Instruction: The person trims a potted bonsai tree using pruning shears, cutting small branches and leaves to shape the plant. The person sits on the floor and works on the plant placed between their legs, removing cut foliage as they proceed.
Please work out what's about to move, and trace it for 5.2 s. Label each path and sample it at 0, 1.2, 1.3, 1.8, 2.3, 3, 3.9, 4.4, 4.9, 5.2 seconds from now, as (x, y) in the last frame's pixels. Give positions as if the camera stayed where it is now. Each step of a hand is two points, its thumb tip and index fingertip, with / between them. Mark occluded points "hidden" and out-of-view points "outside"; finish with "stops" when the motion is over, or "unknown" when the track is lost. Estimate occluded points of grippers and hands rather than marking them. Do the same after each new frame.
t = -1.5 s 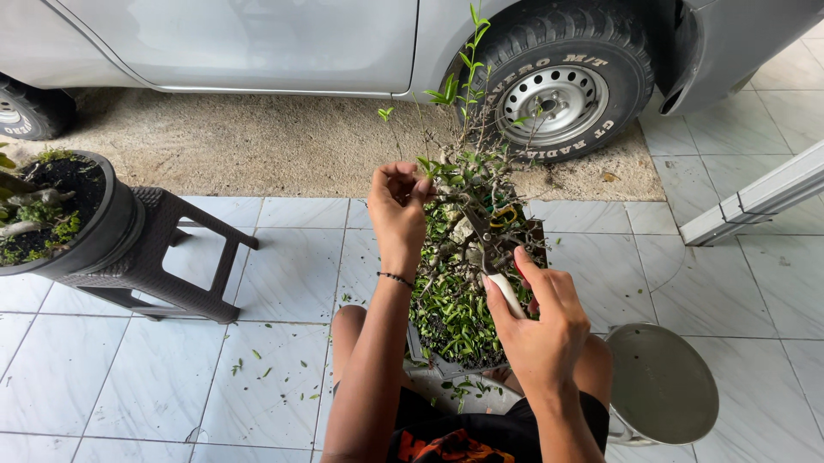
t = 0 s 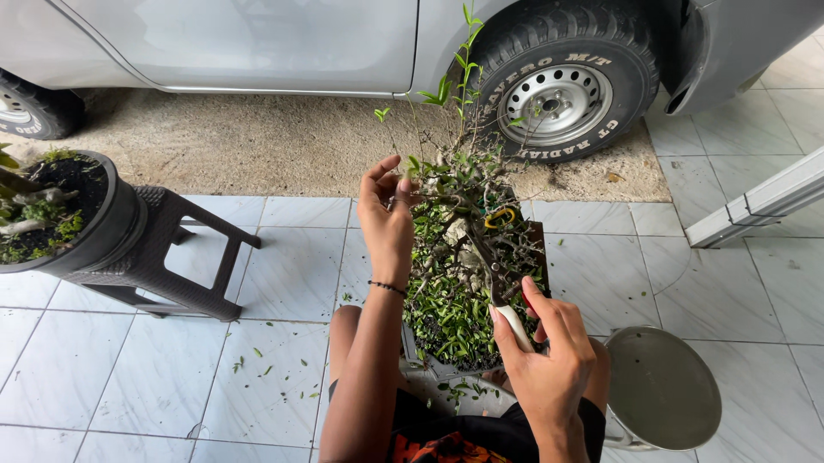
red and white pruning shears: (502, 296) (461, 235) (464, 237) (546, 322) (631, 364) (484, 272) (458, 233) (466, 249) (501, 208) (500, 204)
left hand: (405, 181)/(396, 160) (407, 177)/(408, 163) (391, 175)/(391, 160) (409, 157)/(424, 181) (428, 173)/(428, 177) (280, 315)/(280, 325) (384, 334)/(365, 305) (384, 330)/(366, 305) (362, 317)/(330, 303) (359, 313)/(335, 302)
right hand: (498, 310)/(527, 280) (452, 245)/(472, 219) (455, 255)/(481, 225) (537, 338)/(559, 303) (613, 376)/(640, 357) (479, 294)/(509, 262) (448, 247)/(480, 222) (456, 268)/(490, 237) (497, 235)/(523, 196) (497, 224)/(520, 196)

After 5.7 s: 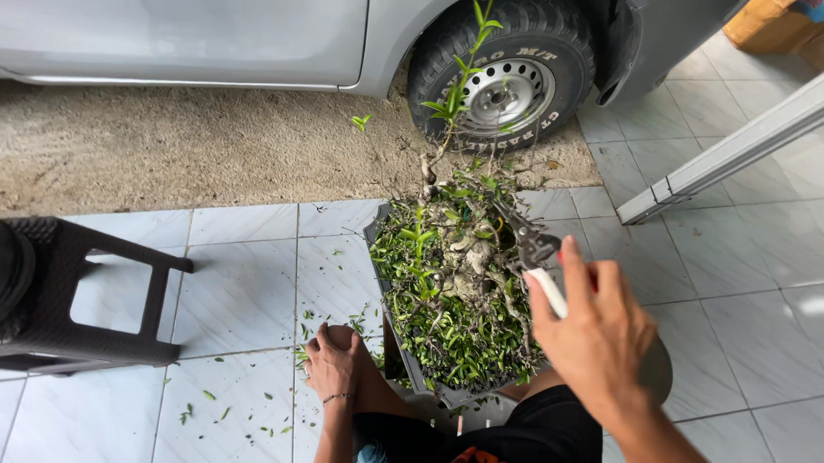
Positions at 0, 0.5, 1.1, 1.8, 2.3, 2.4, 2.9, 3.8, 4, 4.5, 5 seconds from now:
red and white pruning shears: (537, 252) (533, 249) (527, 248) (659, 352) (649, 278) (602, 233) (558, 219) (546, 224) (536, 221) (519, 214) (567, 213)
left hand: (357, 335)/(324, 326) (359, 331)/(326, 321) (361, 331)/(329, 320) (416, 218)/(418, 201) (492, 175)/(489, 176) (488, 176)/(484, 169) (480, 173)/(480, 167) (467, 174)/(454, 174) (457, 186)/(456, 175) (452, 180)/(454, 170) (462, 190)/(449, 182)
right hand: (532, 278)/(566, 243) (524, 269)/(561, 241) (521, 267)/(552, 240) (642, 358)/(673, 350) (642, 304)/(670, 265) (609, 263)/(631, 213) (565, 244)/(581, 196) (558, 245)/(560, 206) (544, 242)/(547, 201) (526, 232)/(528, 194) (570, 245)/(589, 193)

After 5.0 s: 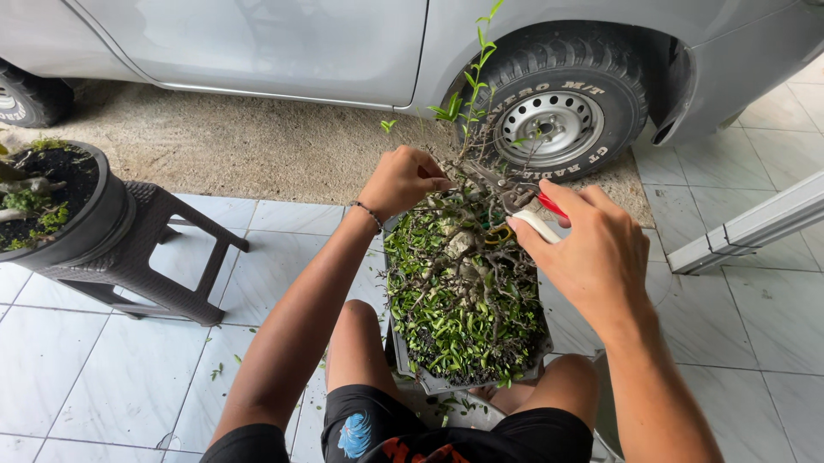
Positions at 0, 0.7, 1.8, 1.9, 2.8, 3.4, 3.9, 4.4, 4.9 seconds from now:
red and white pruning shears: (520, 201) (615, 316) (658, 424) (648, 419) (581, 397) stops
left hand: (452, 185)/(444, 178) (446, 184)/(440, 178) (404, 203)/(407, 199) (355, 210)/(368, 218) (480, 219)/(458, 241) (478, 227)/(472, 219) (321, 208)/(307, 248) (472, 236)/(452, 218) (475, 231)/(469, 214)
right hand: (517, 227)/(544, 186) (604, 337)/(629, 305) (645, 426)/(667, 429) (633, 421)/(656, 425) (568, 398)/(595, 401) stops

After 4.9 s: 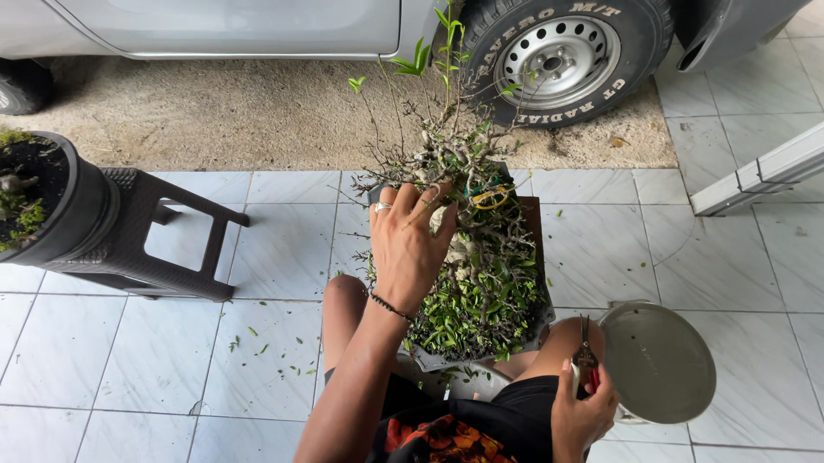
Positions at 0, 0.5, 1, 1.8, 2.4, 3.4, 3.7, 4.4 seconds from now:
red and white pruning shears: (583, 360) (585, 362) (585, 362) (585, 360) (552, 304) (485, 232) (480, 248) (507, 222)
left hand: (456, 206)/(448, 186) (455, 211)/(447, 191) (455, 213)/(444, 194) (451, 211)/(439, 190) (326, 246)/(319, 236) (355, 309)/(322, 292) (355, 308)/(322, 291) (356, 180)/(363, 168)
right hand: (568, 365)/(598, 367) (568, 366)/(599, 367) (569, 366)/(599, 368) (568, 365)/(598, 368) (559, 328)/(546, 306) (478, 236)/(504, 250) (474, 257)/(499, 255) (495, 230)/(519, 223)

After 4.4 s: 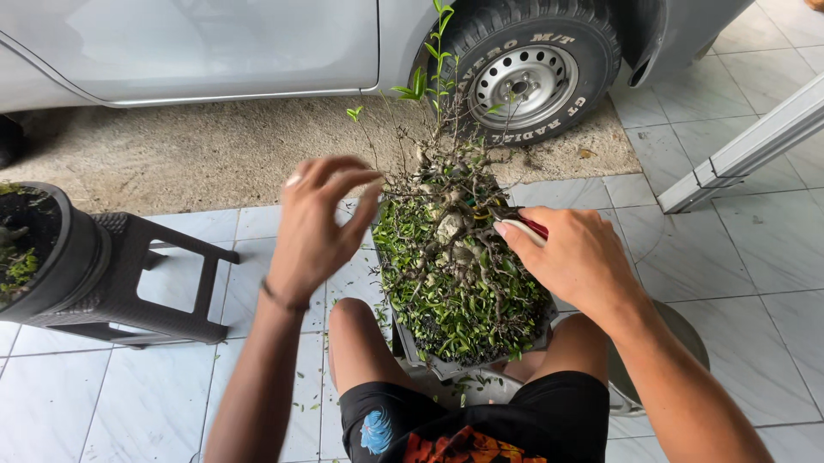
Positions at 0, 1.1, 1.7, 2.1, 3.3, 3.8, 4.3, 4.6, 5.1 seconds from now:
red and white pruning shears: (514, 219) (640, 324) (646, 342) (642, 352) (627, 343) (623, 344) (620, 348) stops
left hand: (379, 191)/(382, 181) (447, 165)/(454, 171) (462, 191)/(460, 185) (467, 195)/(457, 182) (472, 178)/(473, 170) (472, 187)/(470, 180) (468, 176)/(473, 170) (470, 176)/(472, 174) (454, 181)/(464, 182)
right hand: (505, 225)/(523, 220) (640, 342)/(634, 315) (652, 359)/(647, 334) (644, 366)/(640, 342) (630, 367)/(630, 342) (628, 367)/(627, 342) (621, 367)/(620, 340) stops

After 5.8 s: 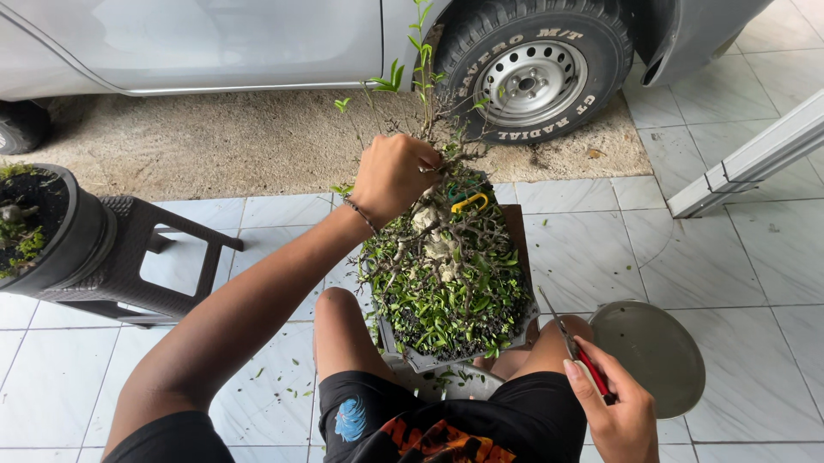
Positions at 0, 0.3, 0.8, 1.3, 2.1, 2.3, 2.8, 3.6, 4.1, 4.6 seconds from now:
red and white pruning shears: (574, 351) (582, 350) (582, 335) (507, 203) (491, 187) (477, 188) (481, 198) (548, 239) (515, 256) (513, 255)
left hand: (439, 173)/(445, 165) (434, 170)/(440, 169) (428, 170)/(429, 168) (287, 365)/(294, 390) (341, 297)/(317, 288) (341, 299)/(317, 289) (344, 299)/(321, 288) (345, 299)/(323, 289) stops
right hand: (570, 367)/(575, 339) (581, 370)/(586, 342) (572, 363)/(589, 321) (517, 230)/(521, 182) (507, 217)/(500, 162) (510, 219)/(481, 166) (479, 224)/(500, 178) (542, 275)/(570, 224) (516, 276)/(534, 244) (516, 272)/(532, 242)

